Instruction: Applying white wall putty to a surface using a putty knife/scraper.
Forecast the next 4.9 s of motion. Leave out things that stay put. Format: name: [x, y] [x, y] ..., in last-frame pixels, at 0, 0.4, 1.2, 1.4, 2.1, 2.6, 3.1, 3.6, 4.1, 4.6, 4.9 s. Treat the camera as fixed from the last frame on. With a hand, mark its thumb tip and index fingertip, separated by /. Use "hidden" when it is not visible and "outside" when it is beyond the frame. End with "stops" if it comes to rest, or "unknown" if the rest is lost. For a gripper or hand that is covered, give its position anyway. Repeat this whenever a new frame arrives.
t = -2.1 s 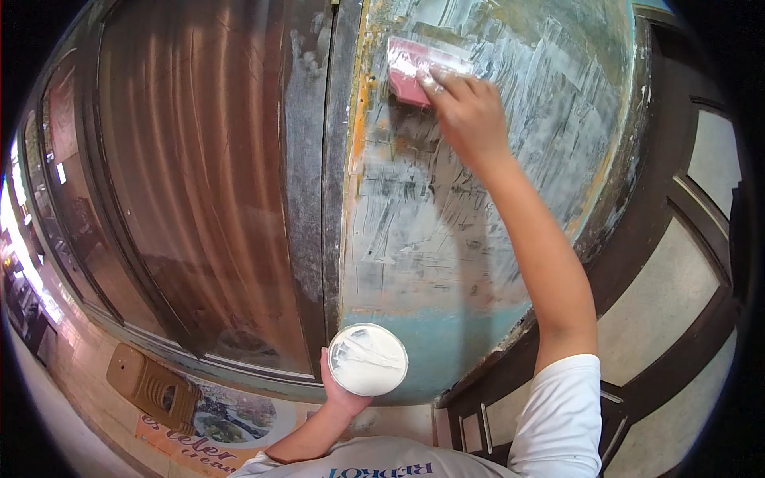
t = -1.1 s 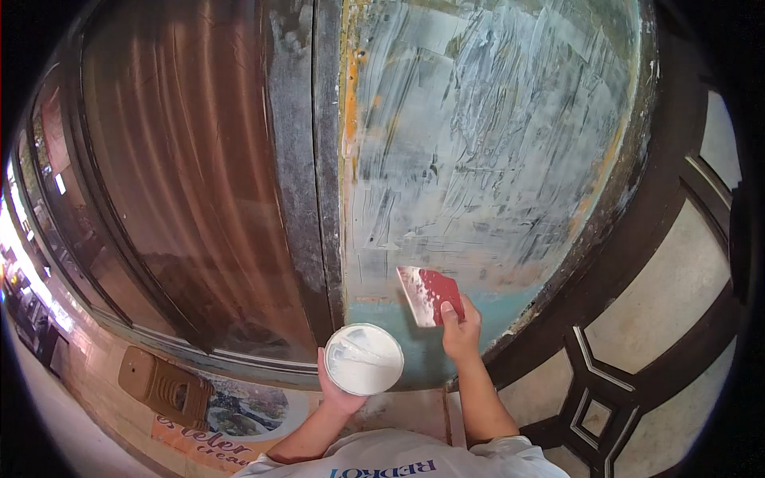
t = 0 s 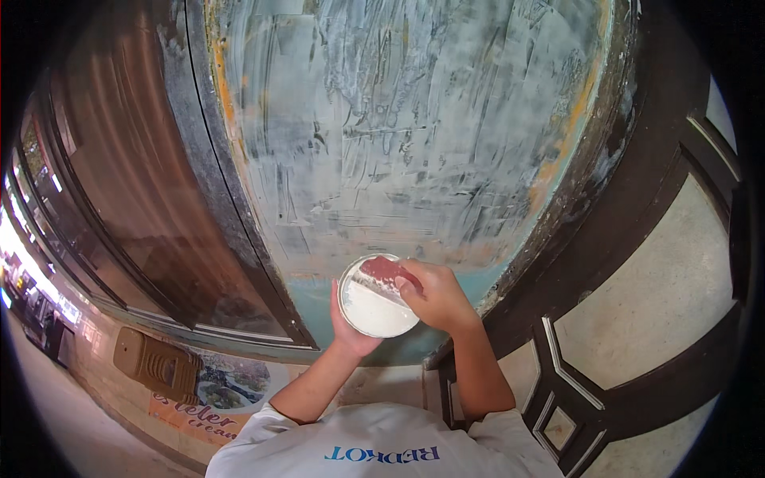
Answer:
round tub of white putty: [378, 299] [391, 292] [395, 302] [381, 302] [339, 295] [351, 294] [353, 293] [356, 291] [357, 279] [347, 283] [346, 285]
red putty scraper: [387, 276] [406, 265] [401, 278] [385, 276] [351, 276] [371, 270] [373, 282] [368, 279] [398, 91] [401, 11] outside
left hand: [334, 280]/[372, 263] [347, 277]/[384, 258] [348, 295]/[382, 271] [331, 293]/[370, 270] [294, 284]/[333, 264] [306, 279]/[348, 262] unknown
right hand: [401, 280]/[399, 268] [419, 266]/[415, 252] [417, 277]/[412, 264] [402, 277]/[398, 263] [370, 282]/[373, 271] [391, 287]/[385, 272] [399, 285]/[386, 278] [394, 285]/[384, 274] [417, 79]/[418, 72] outside outside

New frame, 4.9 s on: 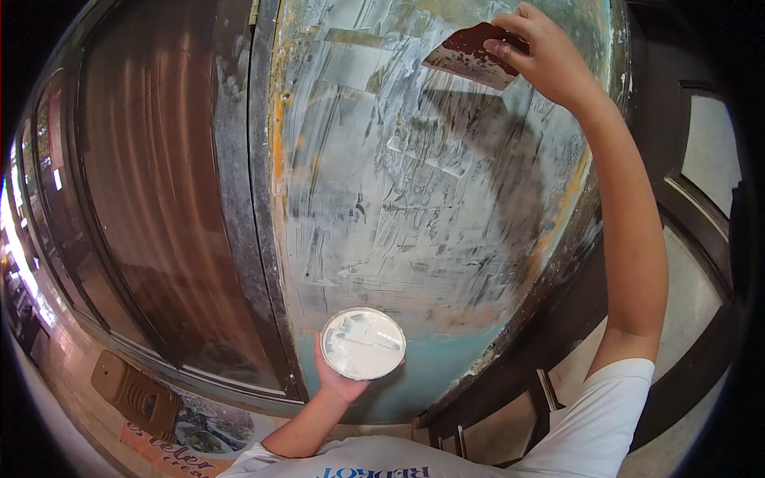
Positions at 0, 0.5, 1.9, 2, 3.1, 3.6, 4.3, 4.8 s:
round tub of white putty: [362, 344] [368, 341] [367, 343] [367, 344] [374, 355] [375, 359] [369, 358] [366, 358]
red putty scraper: [476, 56] [496, 41] [499, 31] [480, 22] [436, 175] [441, 161] [496, 44] [485, 22]
left hand: [317, 331]/[358, 313] [323, 327]/[364, 311] [323, 329]/[360, 315] [324, 329]/[361, 315] [330, 341]/[367, 328] [330, 344]/[367, 331] [323, 343]/[362, 330] [321, 345]/[359, 330]
right hand: [493, 42]/[497, 31] [539, 35]/[526, 21] [532, 33]/outside [514, 50]/[490, 13] [447, 209]/[434, 192] [459, 152]/[467, 140] [506, 43]/[514, 29] [487, 7]/outside

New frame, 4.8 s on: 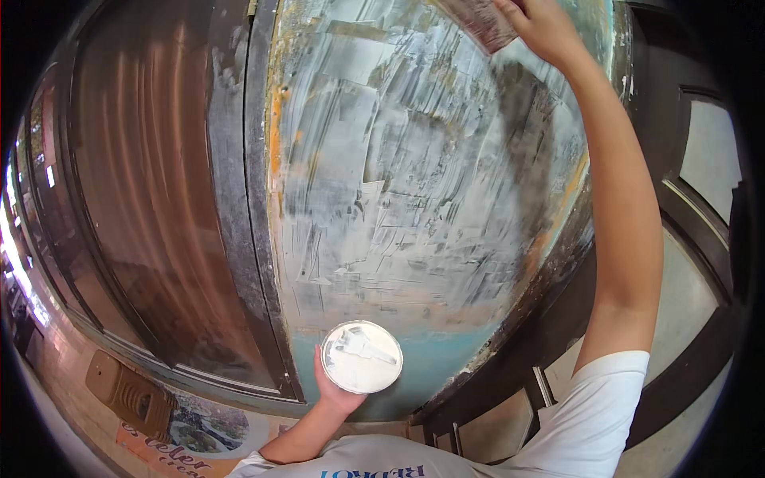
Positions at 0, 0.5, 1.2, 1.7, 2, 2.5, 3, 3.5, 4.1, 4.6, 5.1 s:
round tub of white putty: [361, 357] [355, 354] [330, 356] [310, 359] [307, 362] [309, 363] [313, 355] [326, 364] [378, 371] [389, 368] [391, 364]
red putty scraper: [484, 19] [419, 31] outside outside outside [321, 188] [346, 198] [346, 330] [399, 343] [403, 345] [403, 335]
left hand: [316, 345]/[354, 329] [310, 342]/[347, 326] [285, 340]/[326, 326] [269, 341]/[309, 332] [268, 342]/[308, 334] [270, 345]/[309, 337] [269, 337]/[309, 329] [284, 347]/[321, 335] [338, 352]/[375, 339] [351, 355]/[385, 339] [351, 348]/[388, 333]
right hand: [487, 5]/outside [431, 22]/[436, 9] outside outside outside [333, 213]/[316, 200] [353, 237]/[334, 218] [356, 337]/[358, 324] [410, 346]/[409, 334] [412, 347]/[411, 334] [413, 339]/[411, 329]

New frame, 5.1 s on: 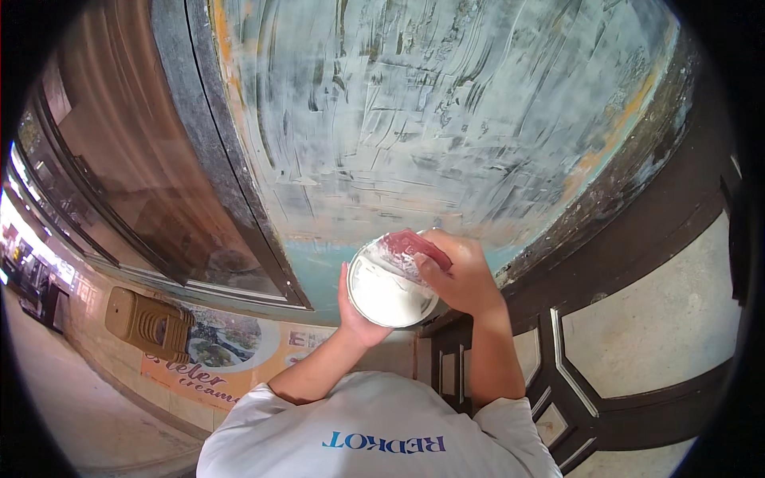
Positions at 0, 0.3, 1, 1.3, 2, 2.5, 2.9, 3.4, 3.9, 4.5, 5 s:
round tub of white putty: [391, 283] [381, 281] [363, 273] [360, 271] [374, 279] [372, 276] [366, 271] [363, 269] [366, 271] [369, 270] [368, 254]
red putty scraper: [404, 253] [387, 275] [372, 248] [365, 236] [371, 261] [363, 259] [365, 240] [375, 247] [376, 227] [373, 230] [370, 221]
left hand: [345, 261]/[392, 245] [333, 257]/[384, 244] [314, 253]/[361, 237] [312, 253]/[356, 234] [329, 244]/[382, 242] [327, 244]/[379, 239] [323, 246]/[368, 234] [318, 251]/[360, 235] [315, 249]/[361, 233] [319, 243]/[368, 228] [315, 232]/[367, 215]
right hand: [416, 261]/[414, 247] [408, 280]/[393, 263] [385, 251]/[384, 237] [381, 251]/[381, 239] [386, 267]/[371, 258] [391, 254]/[373, 252] [394, 250]/[378, 235] [386, 248]/[362, 212] [405, 237]/[391, 194] [394, 238]/[365, 203] [399, 223]/[370, 190]

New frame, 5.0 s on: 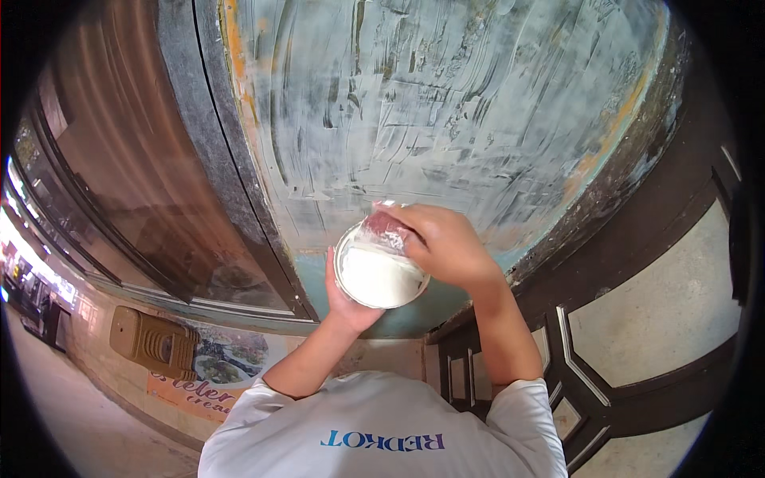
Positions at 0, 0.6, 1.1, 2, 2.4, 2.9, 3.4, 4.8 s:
round tub of white putty: [380, 265] [383, 260] [370, 256] [378, 267] [380, 276] [376, 275] [375, 268] [344, 270]
red putty scraper: [384, 233] [389, 226] [382, 239] [438, 235] [416, 264] [417, 273] [412, 246] [485, 101]
left hand: [327, 246]/[377, 227] [329, 242]/[379, 222] [315, 242]/[364, 219] [320, 255]/[370, 230] [320, 262]/[371, 237] [319, 262]/[371, 239] [320, 253]/[371, 229] [291, 253]/[341, 233]
right hand: [412, 234]/[383, 203] [413, 229]/[387, 196] [412, 249]/[408, 232] [456, 254]/[455, 242] [445, 263]/[442, 253] [439, 282]/[437, 262] [437, 263]/[442, 243] [504, 116]/[509, 114]

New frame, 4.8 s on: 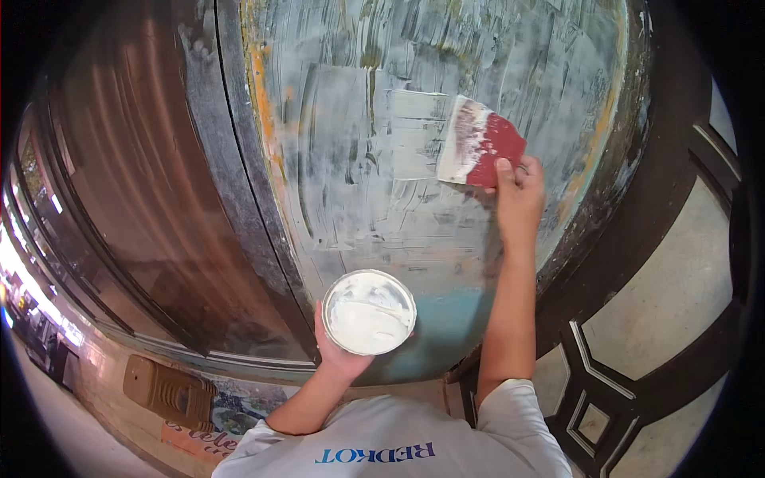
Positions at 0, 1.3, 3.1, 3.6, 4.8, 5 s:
round tub of white putty: [368, 312] [378, 323] [402, 336] hidden [438, 330] [450, 332]
red putty scraper: [479, 145] [459, 138] [500, 192] [479, 180] [472, 291] [462, 309]
left hand: [318, 300]/[363, 279] [331, 307]/[373, 290] [357, 321]/[397, 306] unknown
right hand: [497, 155]/[501, 153] [484, 149]/[489, 148] [509, 198]/[512, 194] [504, 192]/[504, 187] [496, 281]/[493, 275] [474, 308]/[471, 298]

